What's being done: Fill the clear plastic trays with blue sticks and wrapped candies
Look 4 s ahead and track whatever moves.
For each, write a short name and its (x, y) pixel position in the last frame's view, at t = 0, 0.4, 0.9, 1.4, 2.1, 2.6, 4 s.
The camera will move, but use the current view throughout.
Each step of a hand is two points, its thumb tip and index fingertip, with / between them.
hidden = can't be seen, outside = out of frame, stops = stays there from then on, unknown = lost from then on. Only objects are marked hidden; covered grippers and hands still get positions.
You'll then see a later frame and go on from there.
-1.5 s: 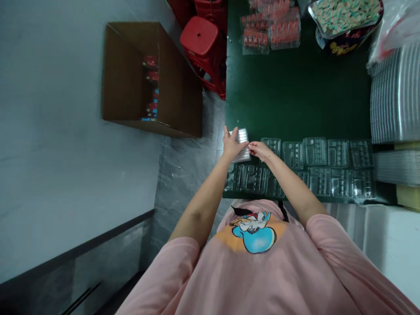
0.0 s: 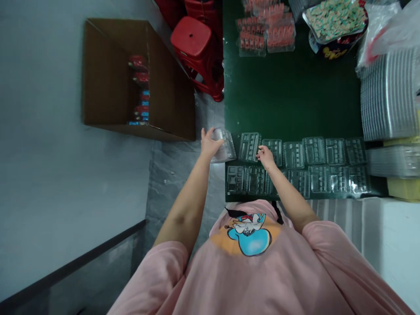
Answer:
stack of clear plastic trays: (222, 145) (219, 144) (229, 124) (288, 105) (298, 104) stops
clear plastic tray: (249, 147) (246, 148) (262, 149) (309, 118) stops
clear plastic tray: hidden hidden hidden hidden hidden (317, 109) (352, 114)
left hand: (222, 142)/(215, 129) (218, 138)/(211, 126) (233, 119)/(224, 105) (297, 102)/(293, 87) (307, 104)/(299, 87) stops
right hand: (259, 151)/(257, 147) (246, 162)/(245, 152) (251, 166)/(250, 158) (302, 123)/(298, 119) (306, 107)/(305, 110) (332, 111)/(327, 113) (366, 113)/(373, 105)

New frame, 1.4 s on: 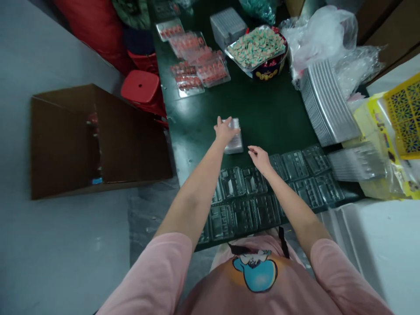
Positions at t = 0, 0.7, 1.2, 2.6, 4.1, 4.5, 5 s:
stack of clear plastic trays: (232, 136) (243, 133) (242, 132) (243, 132) hidden (241, 136) (240, 136)
clear plastic tray: hidden hidden (267, 131) (301, 128) (304, 130) stops
clear plastic tray: hidden hidden hidden hidden (266, 137) (280, 132) (286, 137)
left hand: (239, 133)/(233, 119) (251, 131)/(240, 117) stops
right hand: (249, 152)/(246, 148) (251, 134)/(252, 137) (281, 130)/(278, 132) (313, 125)/(318, 115) (276, 136)/(276, 132) (273, 145)/(274, 135) (251, 141)/(250, 140)

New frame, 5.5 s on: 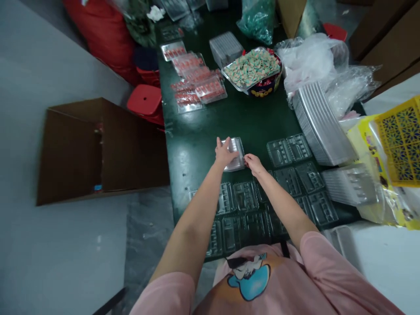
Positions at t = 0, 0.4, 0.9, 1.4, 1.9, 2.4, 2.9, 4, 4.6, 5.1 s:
stack of clear plastic trays: (233, 154) (210, 159) (214, 159) (212, 161) (212, 161) (212, 162) (196, 168) stops
clear plastic tray: hidden (243, 157) (258, 155) (258, 160) stops
clear plastic tray: hidden hidden hidden hidden hidden hidden (229, 162) (237, 165) stops
left hand: (238, 153)/(229, 139) (214, 158)/(206, 144) (219, 159)/(211, 144) (220, 161)/(207, 147) (220, 162)/(207, 147) (220, 163)/(208, 147) (205, 167)/(191, 152) (202, 170)/(186, 156) stops
right hand: (243, 157)/(244, 159) (253, 159)/(253, 156) (254, 170)/(255, 161) (225, 168)/(225, 167) (215, 166)/(220, 167) (217, 167)/(221, 168) (238, 165)/(237, 164) (197, 174)/(199, 176) (198, 175)/(202, 176) (199, 177)/(202, 176)

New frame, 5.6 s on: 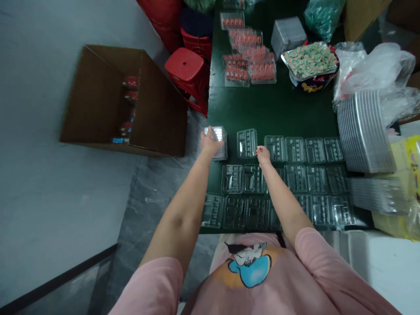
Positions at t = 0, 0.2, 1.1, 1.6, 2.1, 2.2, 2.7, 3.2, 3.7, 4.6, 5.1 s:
stack of clear plastic trays: (217, 143) (216, 143) (215, 144) (216, 144) (203, 147) (202, 147) (202, 146) (201, 148) (186, 166) (189, 177) (191, 179)
clear plastic tray: hidden (246, 143) (255, 150) stops
left hand: (225, 144)/(211, 127) (224, 145)/(210, 128) (224, 147)/(206, 130) (223, 148)/(207, 130) (210, 148)/(191, 132) (210, 148)/(190, 133) (211, 149)/(192, 132) (208, 150)/(190, 133) (184, 165)/(168, 159) (192, 179)/(179, 164) (193, 181)/(180, 165)

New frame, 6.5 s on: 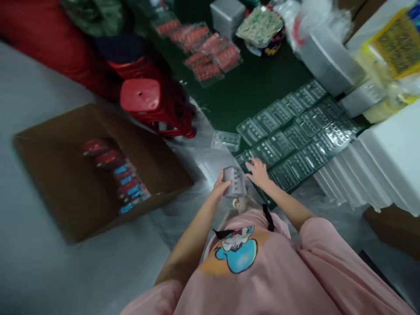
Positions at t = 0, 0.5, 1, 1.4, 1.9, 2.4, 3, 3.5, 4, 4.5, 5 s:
stack of clear plastic trays: (234, 182) (223, 181) (211, 180) (195, 163) (202, 125) (218, 100) (222, 95) (222, 102) (245, 99) (251, 101) (251, 101)
clear plastic tray: (247, 162) (249, 160) (248, 176) (248, 176) (248, 176) (248, 176) (248, 176) (248, 176) (248, 176) hidden hidden
clear plastic tray: hidden hidden hidden hidden hidden hidden (239, 91) (244, 87) (284, 72) (298, 69) (298, 69)
metal tray of wrapped candies on a round tin: (260, 27) (260, 27) (260, 27) (260, 27) (260, 27) (260, 27) (260, 27) (260, 27) (260, 27) (260, 27) (250, 22)
right hand: (247, 175)/(246, 164) (250, 174)/(249, 161) (222, 153)/(221, 145) (225, 149)/(228, 142) (224, 144)/(229, 137) (218, 92)/(218, 95) (243, 100)/(241, 100) (236, 92)/(244, 90) (280, 77)/(278, 78) (275, 51)/(279, 54) (257, 26)/(263, 35)

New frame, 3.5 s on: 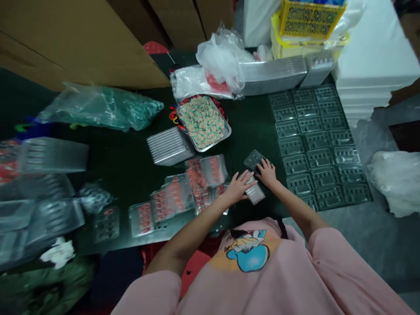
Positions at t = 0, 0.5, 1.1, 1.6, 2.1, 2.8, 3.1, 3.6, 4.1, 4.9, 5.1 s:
stack of clear plastic trays: (253, 189) (256, 163) (260, 159) (260, 159) (260, 159) (256, 154) (255, 154) (254, 155) stops
clear plastic tray: (256, 163) (255, 115) (258, 101) stops
clear plastic tray: hidden hidden hidden hidden hidden hidden hidden hidden hidden (255, 130) (259, 120)
metal tray of wrapped candies on a round tin: (203, 122) (203, 122) (203, 122) (195, 123) (181, 122) stops
left hand: (248, 198)/(257, 182) (250, 164)/(253, 150) (256, 165)/(255, 146) (191, 148)/(172, 147) (173, 148)/(157, 147) (256, 156)/(258, 144) stops
right hand: (257, 173)/(257, 163) (259, 123)/(255, 124) (237, 115)/(236, 112) (209, 121)/(212, 116) unknown

